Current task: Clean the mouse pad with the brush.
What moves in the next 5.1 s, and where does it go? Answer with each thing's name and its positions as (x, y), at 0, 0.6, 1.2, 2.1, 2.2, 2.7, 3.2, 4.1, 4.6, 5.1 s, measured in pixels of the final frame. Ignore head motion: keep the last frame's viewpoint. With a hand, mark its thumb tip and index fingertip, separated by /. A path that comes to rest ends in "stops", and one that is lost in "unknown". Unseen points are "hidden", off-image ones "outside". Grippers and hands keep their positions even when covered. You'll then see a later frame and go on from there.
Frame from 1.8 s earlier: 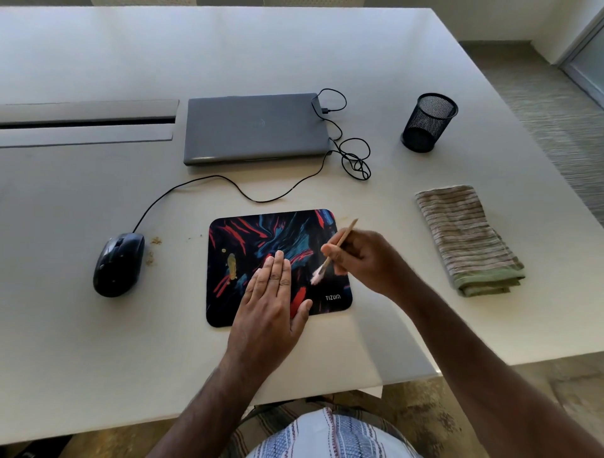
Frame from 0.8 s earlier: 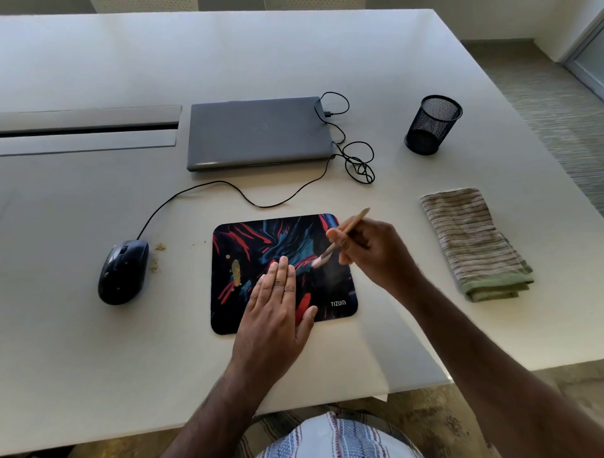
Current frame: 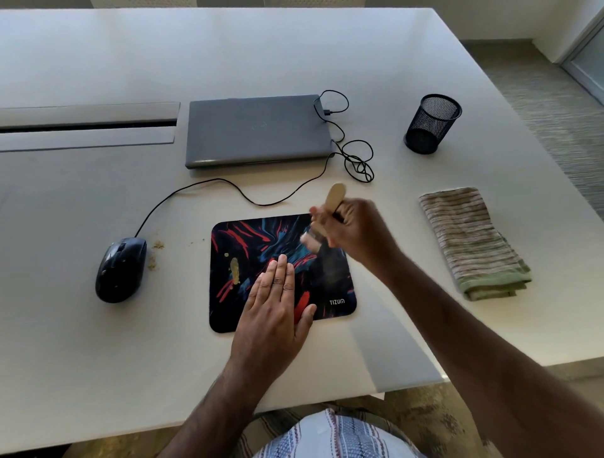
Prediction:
small wooden-handled brush: (322, 220) (330, 206) (326, 232) (344, 242) (354, 228) (345, 264) (353, 247) (336, 248) stops
right hand: (314, 209)/(322, 230) (322, 199)/(328, 203) (316, 221)/(324, 237) (336, 235)/(340, 239) (342, 224)/(345, 230) (343, 252)/(345, 266) (347, 241)/(344, 246) (326, 248)/(328, 252) (322, 243)/(320, 240) (320, 242)/(325, 249)

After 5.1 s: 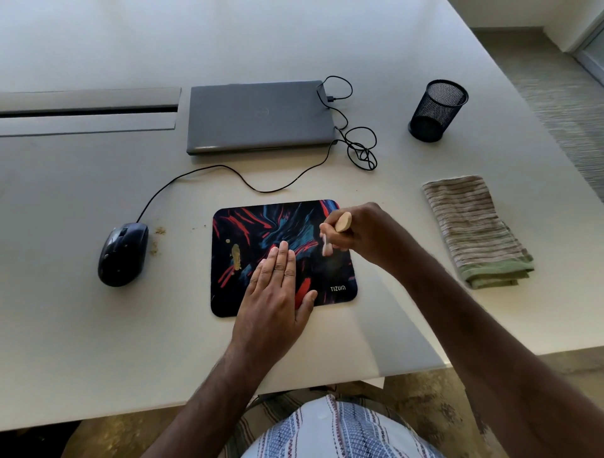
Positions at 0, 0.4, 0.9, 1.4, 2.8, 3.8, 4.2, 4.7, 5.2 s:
small wooden-handled brush: (336, 233) (338, 238) (344, 242) (338, 223) (349, 220) (351, 267) (368, 263) (344, 228) (343, 183)
right hand: (322, 228)/(327, 236) (324, 236)/(333, 250) (335, 238)/(339, 251) (328, 229)/(325, 233) (337, 228)/(332, 223) (350, 273)/(347, 271) (366, 267)/(359, 266) (339, 225)/(339, 234) (334, 178)/(333, 197)

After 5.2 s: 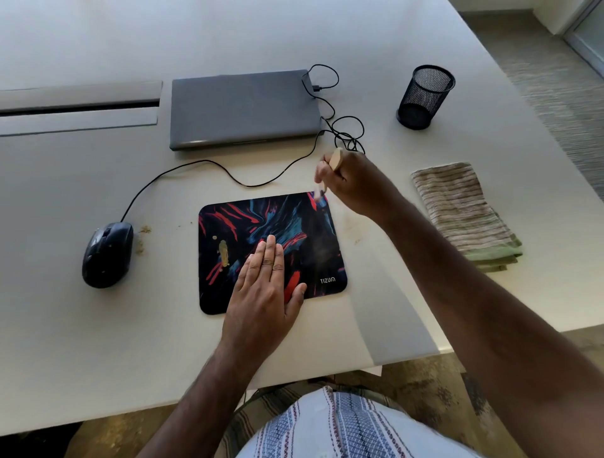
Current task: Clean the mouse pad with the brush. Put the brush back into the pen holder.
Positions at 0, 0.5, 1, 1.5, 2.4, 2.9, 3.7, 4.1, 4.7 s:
small wooden-handled brush: (328, 174) (342, 182) (327, 251) (327, 246) (369, 232) (402, 176) (460, 60) (447, 87) (447, 85)
left hand: (299, 282)/(274, 247) (301, 281)/(275, 244) (317, 291)/(276, 243) (319, 290)/(276, 241) (302, 272)/(280, 238) (332, 234)/(311, 199) (405, 188)/(385, 147) (422, 192)/(407, 152) (446, 182)/(430, 159)
right hand: (320, 169)/(319, 189) (339, 170)/(333, 188) (320, 241)/(321, 259) (322, 234)/(325, 252) (367, 214)/(366, 223) (407, 160)/(410, 169) (477, 40)/(474, 52) (464, 57)/(466, 59) (471, 195)/(487, 185)

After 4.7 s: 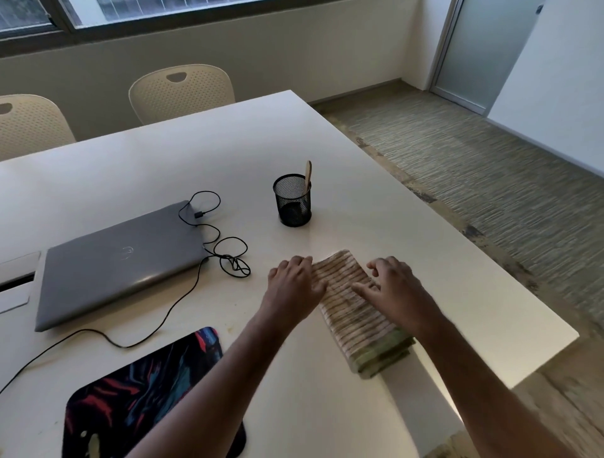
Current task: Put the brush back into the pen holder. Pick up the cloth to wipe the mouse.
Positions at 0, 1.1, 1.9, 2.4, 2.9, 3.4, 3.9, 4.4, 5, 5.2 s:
striped cloth with green border: (359, 314) (387, 331) (345, 296) (237, 335) (106, 411) outside outside outside outside outside
left hand: (326, 279)/(310, 257) (388, 357)/(385, 339) (324, 332)/(326, 299) (270, 386)/(258, 340) (78, 441)/(72, 421) outside outside outside outside outside
right hand: (351, 285)/(367, 266) (417, 294)/(405, 282) (381, 286)/(358, 318) (249, 333)/(238, 317) (121, 393)/(121, 369) outside outside outside outside outside

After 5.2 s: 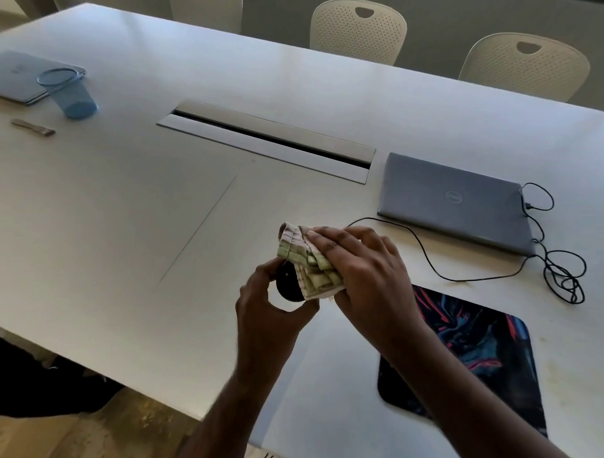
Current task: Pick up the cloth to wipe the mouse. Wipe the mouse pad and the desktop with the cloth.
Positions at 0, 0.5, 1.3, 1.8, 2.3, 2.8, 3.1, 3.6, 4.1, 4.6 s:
striped cloth with green border: (311, 262) (360, 223) (343, 234) (332, 262) (329, 258) (346, 273) (335, 308) (449, 290) (464, 327) (463, 362)
black wired mouse: (294, 274) (307, 268) (309, 268) (300, 266) (305, 274) (313, 276) (310, 272) (308, 288) (302, 287) (300, 286)
left hand: (317, 297)/(292, 268) (319, 297)/(289, 262) (321, 296)/(291, 260) (324, 284)/(294, 256) (336, 293)/(304, 262) (334, 299)/(306, 273) (341, 302)/(306, 272) (333, 312)/(297, 285) (324, 313)/(283, 292) (324, 308)/(278, 292)
right hand: (327, 269)/(319, 229) (373, 237)/(362, 206) (363, 245)/(349, 221) (340, 276)/(339, 238) (340, 274)/(331, 233) (362, 289)/(338, 257) (348, 306)/(333, 282) (462, 300)/(440, 284) (470, 345)/(461, 305) (462, 383)/(463, 330)

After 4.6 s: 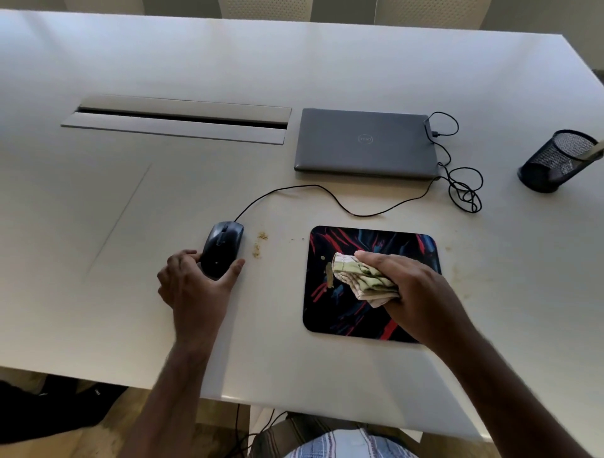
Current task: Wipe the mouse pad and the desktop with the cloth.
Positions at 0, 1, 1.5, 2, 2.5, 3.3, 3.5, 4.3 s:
striped cloth with green border: (365, 280) (334, 299) (345, 247) (324, 284) (330, 257) (312, 282) (313, 247) (321, 217)
left hand: (244, 264)/(202, 260) (304, 316)/(303, 281) (304, 313)/(296, 279) (302, 314)/(294, 281) stops
right hand: (368, 297)/(360, 252) (343, 311)/(328, 286) (351, 260)/(350, 233) (337, 295)/(333, 275) (334, 278)/(340, 255) (322, 287)/(319, 270) (324, 252)/(324, 235) (326, 228)/(332, 208)

